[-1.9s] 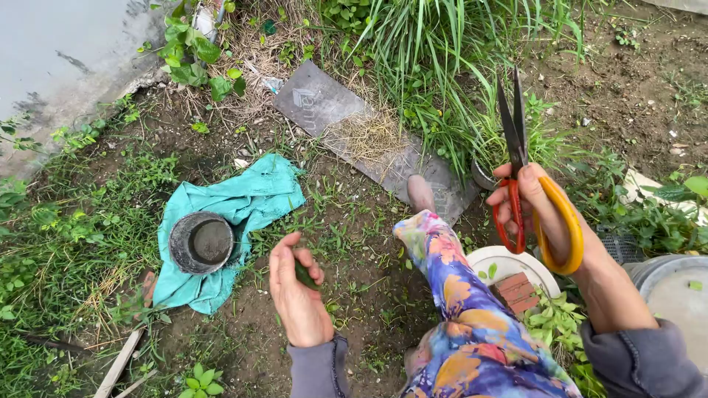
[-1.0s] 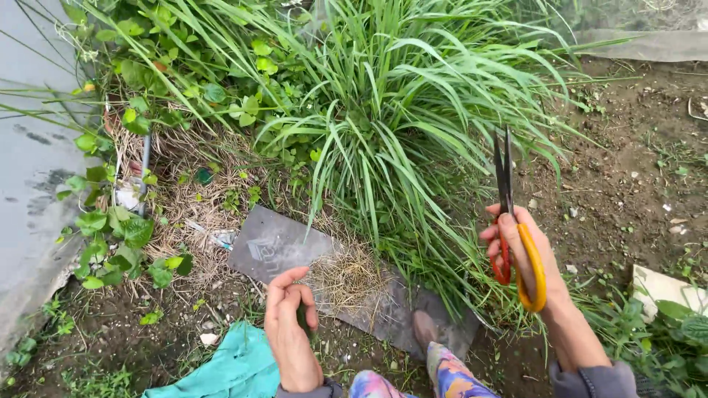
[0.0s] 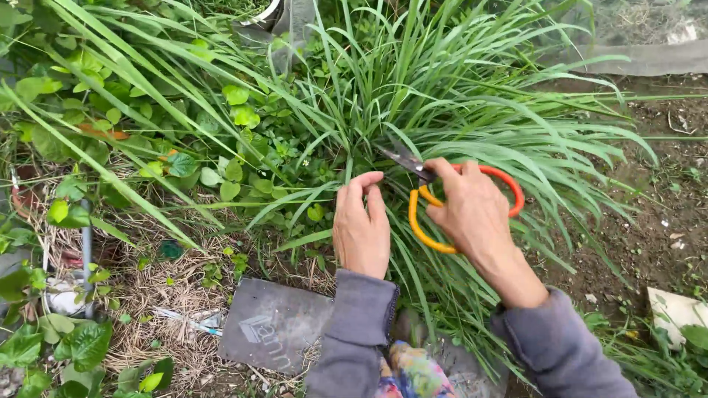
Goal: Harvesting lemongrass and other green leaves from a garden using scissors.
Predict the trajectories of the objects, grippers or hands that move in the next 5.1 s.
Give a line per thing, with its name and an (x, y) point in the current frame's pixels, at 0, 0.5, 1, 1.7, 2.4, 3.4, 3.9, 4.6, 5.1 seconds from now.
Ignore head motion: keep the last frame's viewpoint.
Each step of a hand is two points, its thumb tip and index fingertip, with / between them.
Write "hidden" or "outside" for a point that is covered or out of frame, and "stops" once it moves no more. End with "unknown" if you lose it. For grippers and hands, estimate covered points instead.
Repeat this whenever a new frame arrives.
scissors with red and yellow handles: (433, 179) (502, 183) (406, 245) (432, 261) (400, 201) (384, 231) (364, 227) (374, 240) (367, 250)
bunch of lemongrass leaves: hidden hidden (380, 206) (348, 225) (325, 233) (338, 240) (332, 229) (326, 240) (330, 260)
left hand: (373, 186)/(374, 176) (386, 178)/(344, 185) (397, 193)/(348, 206) (354, 235)/(347, 233) (332, 230)/(332, 227) (350, 243)/(336, 244) (342, 223)/(333, 215) (332, 229)/(329, 238) (341, 239)/(344, 244)
right hand: (435, 208)/(432, 165) (487, 193)/(505, 177) (394, 254)/(405, 232) (424, 265)/(431, 254) (382, 194)/(400, 198) (375, 233)/(372, 239) (357, 214)/(358, 238) (374, 228)/(368, 250) (356, 234)/(360, 258)

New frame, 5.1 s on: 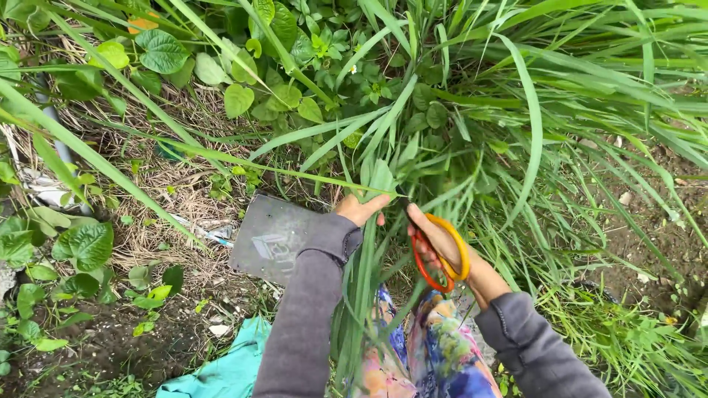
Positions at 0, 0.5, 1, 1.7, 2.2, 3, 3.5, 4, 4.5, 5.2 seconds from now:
scissors with red and yellow handles: (425, 230) (574, 260) (505, 285) (479, 285) (458, 256) outside outside (562, 198) (478, 98) (448, 48)
bunch of lemongrass leaves: (367, 221) (404, 260) (478, 283) (394, 239) (399, 222) (677, 309) (560, 65) outside (380, 18) (350, 18)
left hand: (388, 198)/(388, 201) (409, 223)/(407, 239) (499, 235)/(473, 264) (420, 227)/(403, 231) (426, 219)/(402, 222) outside (609, 94)/(605, 81) outside (442, 41)/outside (391, 38)/(386, 18)
right hand: (415, 207)/(411, 236) (554, 260)/(560, 256) (496, 281)/(495, 285) (492, 271)/(462, 284) (446, 231)/(442, 259) (701, 329)/(695, 332) (694, 330)/(697, 334) (571, 196)/(535, 190) (504, 68)/(450, 104) (446, 3)/(431, 52)

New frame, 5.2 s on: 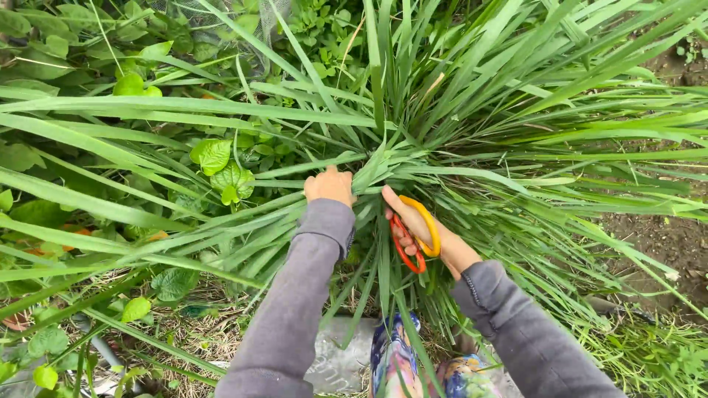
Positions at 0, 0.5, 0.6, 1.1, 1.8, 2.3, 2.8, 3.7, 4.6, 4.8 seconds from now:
scissors with red and yellow handles: (403, 219) (435, 276) (432, 272) (402, 236) (558, 280) (521, 276) (444, 222) (427, 225) (404, 235) (433, 261)
bunch of lemongrass leaves: (315, 197) (316, 205) (319, 203) (326, 208) (494, 100) (409, 57) (309, 154) (320, 170) (327, 173) (341, 180)
left hand: (354, 200)/(344, 185) (339, 206)/(327, 189) (345, 202)/(330, 190) (366, 215)/(344, 204) (542, 127)/(542, 120) (459, 72)/(457, 63) (341, 159)/(343, 136) (357, 175)/(345, 163) (363, 180)/(375, 174) (374, 185)/(397, 175)
right hand: (388, 190)/(390, 220) (440, 252)/(414, 274) (430, 249)/(409, 271) (387, 210)/(386, 239) (579, 272)/(536, 270) (548, 283)/(498, 260) (470, 203)/(421, 222) (433, 201)/(411, 232) (391, 213)/(389, 235) (434, 238)/(420, 261)

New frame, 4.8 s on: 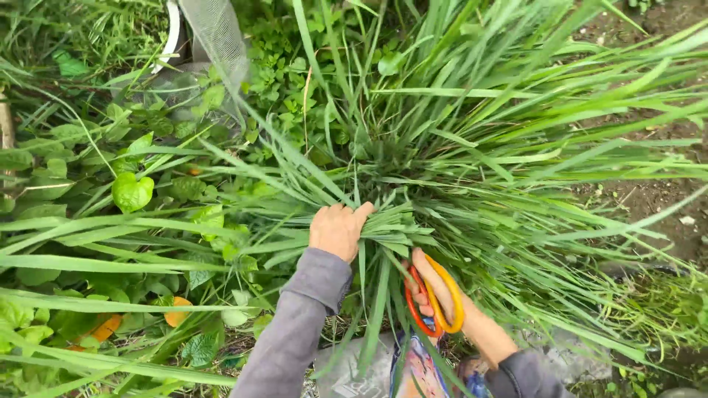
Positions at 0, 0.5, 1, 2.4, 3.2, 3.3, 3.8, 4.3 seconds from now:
scissors with red and yellow handles: (423, 279) outside outside outside outside outside outside outside
bunch of lemongrass leaves: (321, 227) (502, 288) outside outside outside outside outside outside
left hand: (351, 223)/(369, 209) (480, 310)/(527, 269) outside outside outside outside outside outside
right hand: (418, 258)/(412, 281) outside/(585, 391) outside outside outside outside outside outside

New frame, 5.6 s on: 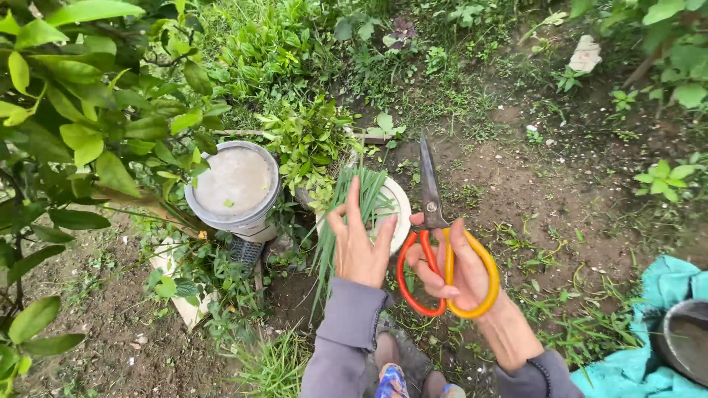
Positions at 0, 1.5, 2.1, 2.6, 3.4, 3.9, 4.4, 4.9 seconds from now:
scissors with red and yellow handles: (436, 226) (599, 304) (467, 214) (419, 210) (473, 9) outside outside outside
left hand: (392, 223)/(349, 179) (447, 361)/(439, 336) (329, 222)/(323, 216) (339, 194)/(348, 145) outside outside outside outside
right hand: (462, 222)/(415, 220) (549, 301)/(576, 287) (445, 210)/(451, 204) (400, 216)/(403, 202) (461, 15)/(468, 8) outside outside outside

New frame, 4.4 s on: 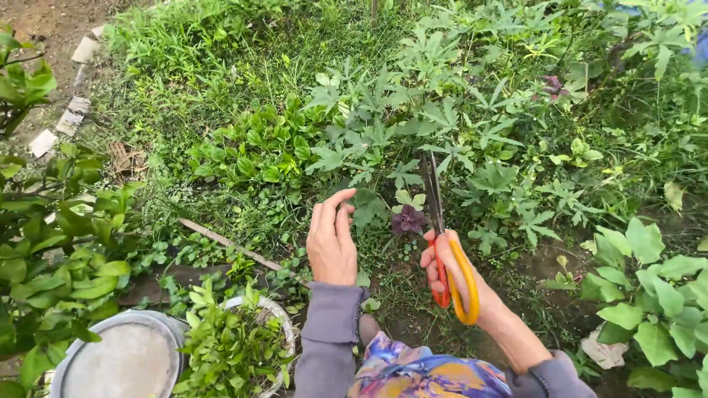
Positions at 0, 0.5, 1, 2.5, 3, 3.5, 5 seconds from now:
scissors with red and yellow handles: (442, 241) (467, 190) (490, 188) (444, 109) (445, 76) (436, 87) (527, 115)
left hand: (342, 208)/(348, 192) (365, 172)/(375, 162) (433, 105)/(440, 99) (386, 104)/(382, 100) (375, 112)/(371, 108) (374, 120)/(373, 113) (446, 70)/(446, 66)
right hand: (440, 237)/(428, 242) (473, 183)/(453, 190) (496, 183)/(478, 190) (449, 102)/(437, 117) (448, 67)/(440, 86) (439, 73)/(427, 95) (545, 110)/(516, 117)

